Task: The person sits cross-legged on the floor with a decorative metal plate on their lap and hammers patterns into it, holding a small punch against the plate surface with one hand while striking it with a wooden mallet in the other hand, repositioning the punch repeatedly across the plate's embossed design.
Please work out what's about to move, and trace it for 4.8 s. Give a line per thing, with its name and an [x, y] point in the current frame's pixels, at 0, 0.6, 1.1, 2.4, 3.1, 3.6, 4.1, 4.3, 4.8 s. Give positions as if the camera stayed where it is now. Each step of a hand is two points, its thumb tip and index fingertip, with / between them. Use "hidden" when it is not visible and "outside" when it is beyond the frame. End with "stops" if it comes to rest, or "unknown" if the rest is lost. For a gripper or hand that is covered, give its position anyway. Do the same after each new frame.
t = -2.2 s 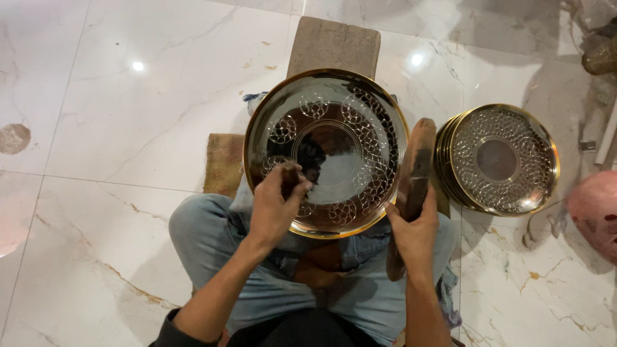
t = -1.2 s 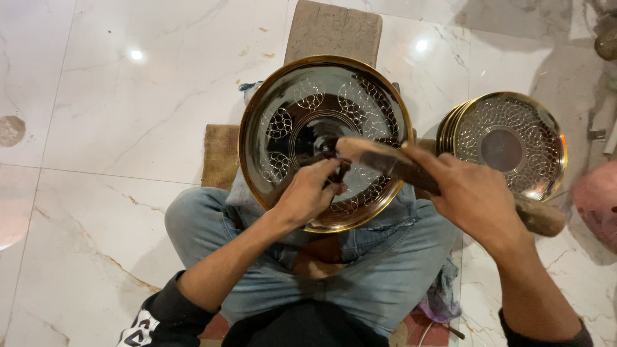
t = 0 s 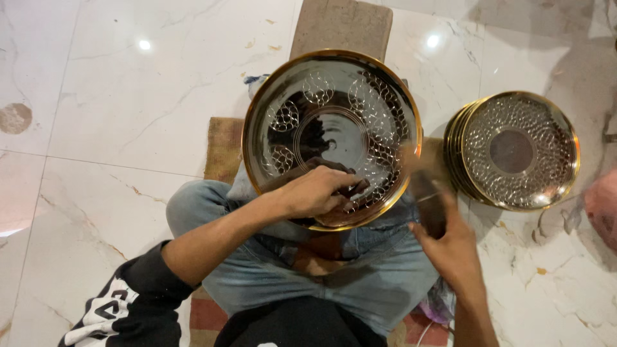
wooden mallet stick: [433, 214] [425, 243] [405, 204] [450, 216] [435, 218] [452, 167] [441, 160] [476, 166] [459, 208]
small metal punch: [355, 187] [359, 207] [287, 146] [385, 171] [369, 169] [337, 150] [364, 153] [366, 155] [380, 171]
left hand: [348, 207]/[362, 186] [339, 218]/[363, 206] [303, 158]/[297, 138] [368, 184]/[393, 171] [356, 181]/[381, 167] [343, 162]/[339, 144] [363, 169]/[371, 141] [364, 172]/[374, 144] [365, 186]/[389, 170]
right hand: [413, 230]/[441, 188] [397, 250]/[435, 224] [378, 213]/[416, 184] [419, 229]/[456, 203] [414, 233]/[451, 194] [441, 166]/[402, 123] [411, 190]/[460, 136] [443, 187]/[511, 141] [424, 219]/[461, 192]

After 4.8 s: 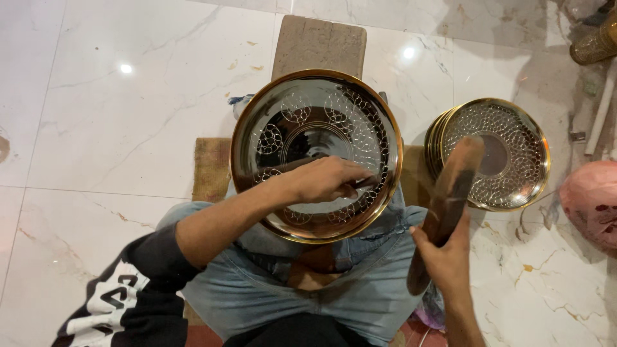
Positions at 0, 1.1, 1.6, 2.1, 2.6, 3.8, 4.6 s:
wooden mallet stick: [444, 212] [429, 188] [413, 175] [450, 176] [444, 224] [404, 169] [452, 150]
small metal punch: [366, 181] [345, 171] [310, 171] [350, 172] [362, 187] [323, 171] [341, 176]
left hand: [353, 197]/[375, 180] [342, 187]/[349, 168] [322, 181]/[313, 168] [349, 187]/[358, 163] [348, 202]/[370, 186] [327, 185]/[324, 167] [341, 193]/[350, 169]
right hand: [412, 225]/[445, 197] [422, 207]/[430, 152] [401, 175]/[358, 133] [427, 191]/[471, 144] [411, 230]/[449, 203] [399, 185]/[387, 136] [414, 174]/[451, 133]

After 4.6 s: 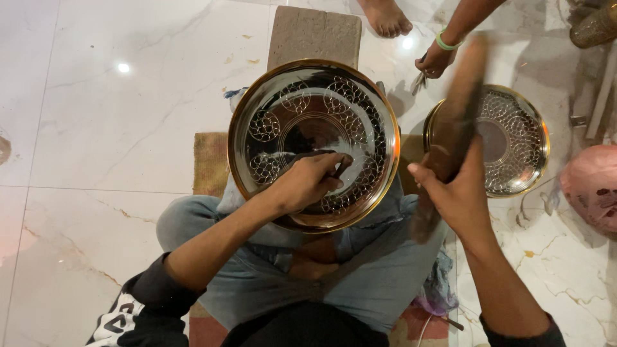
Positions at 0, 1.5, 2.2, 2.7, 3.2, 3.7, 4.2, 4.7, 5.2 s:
wooden mallet stick: [450, 137] [420, 189] [419, 180] [430, 186] [419, 259] [398, 268] [413, 205] [386, 174] [423, 197]
small metal punch: [340, 167] [330, 172] [334, 172] [341, 175] [357, 207] [354, 211] [328, 177] [290, 179] [341, 180]
left hand: [340, 184]/[349, 160] [332, 186]/[338, 162] [332, 188]/[336, 163] [341, 195]/[349, 169] [341, 218]/[367, 205] [336, 218]/[360, 210] [327, 195]/[336, 172] [306, 184]/[298, 173] [340, 199]/[348, 168]
right hand: [412, 162]/[449, 120] [409, 202]/[409, 159] [401, 187]/[386, 129] [411, 200]/[439, 150] [391, 259]/[429, 241] [378, 274]/[413, 246] [403, 220]/[399, 169] [385, 191]/[366, 140] [401, 208]/[436, 164]

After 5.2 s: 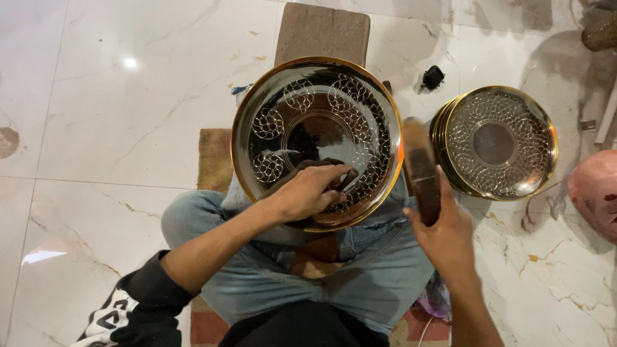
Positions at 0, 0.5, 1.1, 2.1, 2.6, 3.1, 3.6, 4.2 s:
wooden mallet stick: [427, 198] [430, 212] [399, 276] [403, 167] [423, 173] [409, 237] [404, 290] [404, 249]
small metal punch: [345, 179] [356, 186] [360, 220] [314, 178] [342, 185] [347, 199] [350, 229] [339, 201]
left hand: [344, 198]/[353, 167] [342, 200]/[358, 186] [343, 227]/[373, 222] [320, 193]/[317, 173] [335, 204]/[350, 176] [337, 214]/[357, 195] [328, 237]/[359, 233] [329, 216]/[349, 199]
right hand: [405, 209]/[441, 165] [412, 225]/[434, 186] [382, 279]/[412, 254] [401, 184]/[383, 132] [407, 189]/[436, 135] [401, 253]/[414, 210] [384, 285]/[417, 264] [394, 265]/[407, 219]

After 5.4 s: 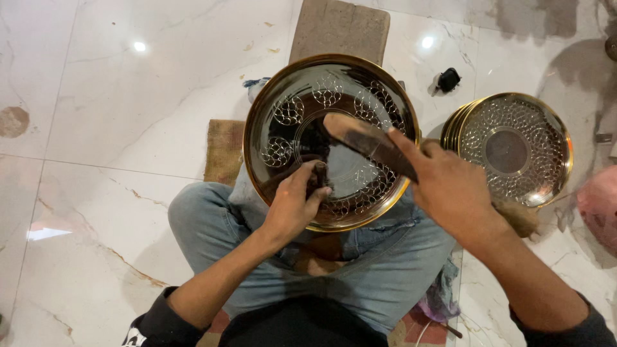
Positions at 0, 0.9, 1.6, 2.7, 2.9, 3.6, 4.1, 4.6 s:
wooden mallet stick: [424, 172] [414, 233] [469, 198] [411, 168] [411, 183] [389, 270] [441, 217] [402, 174]
small metal punch: [317, 175] [350, 193] [345, 179] [309, 179] [324, 180] [351, 214] [342, 184] [316, 176]
left hand: [327, 189]/[320, 163] [341, 206]/[363, 189] [338, 196]/[355, 171] [317, 190]/[312, 175] [327, 194]/[327, 177] [336, 224]/[360, 213] [332, 201]/[352, 180] [321, 190]/[319, 169]
right hand: [416, 183]/[396, 132] [402, 246]/[419, 202] [428, 205]/[471, 181] [401, 181]/[367, 136] [401, 197]/[394, 143] [375, 276]/[402, 243] [409, 228]/[444, 201] [394, 189]/[393, 134]

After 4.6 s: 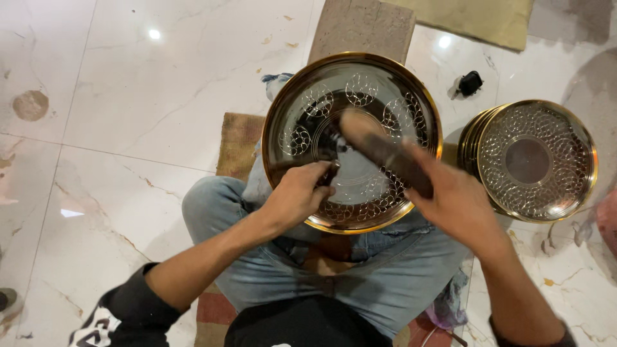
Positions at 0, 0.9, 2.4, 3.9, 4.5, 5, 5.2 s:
wooden mallet stick: [416, 178] [425, 202] [426, 181] [428, 200] [405, 270] [445, 185] [421, 178]
small metal punch: [328, 174] [341, 182] [336, 174] [339, 182] [356, 198] [340, 180] [329, 178]
left hand: [333, 190]/[332, 168] [336, 203]/[344, 183] [338, 190]/[338, 167] [336, 196]/[344, 174] [349, 208]/[367, 194] [339, 197]/[346, 174] [330, 196]/[331, 170]
right hand: [408, 193]/[411, 137] [405, 217]/[429, 166] [415, 200]/[416, 142] [416, 213]/[415, 161] [386, 282]/[421, 248] [414, 201]/[465, 150] [411, 196]/[421, 139]

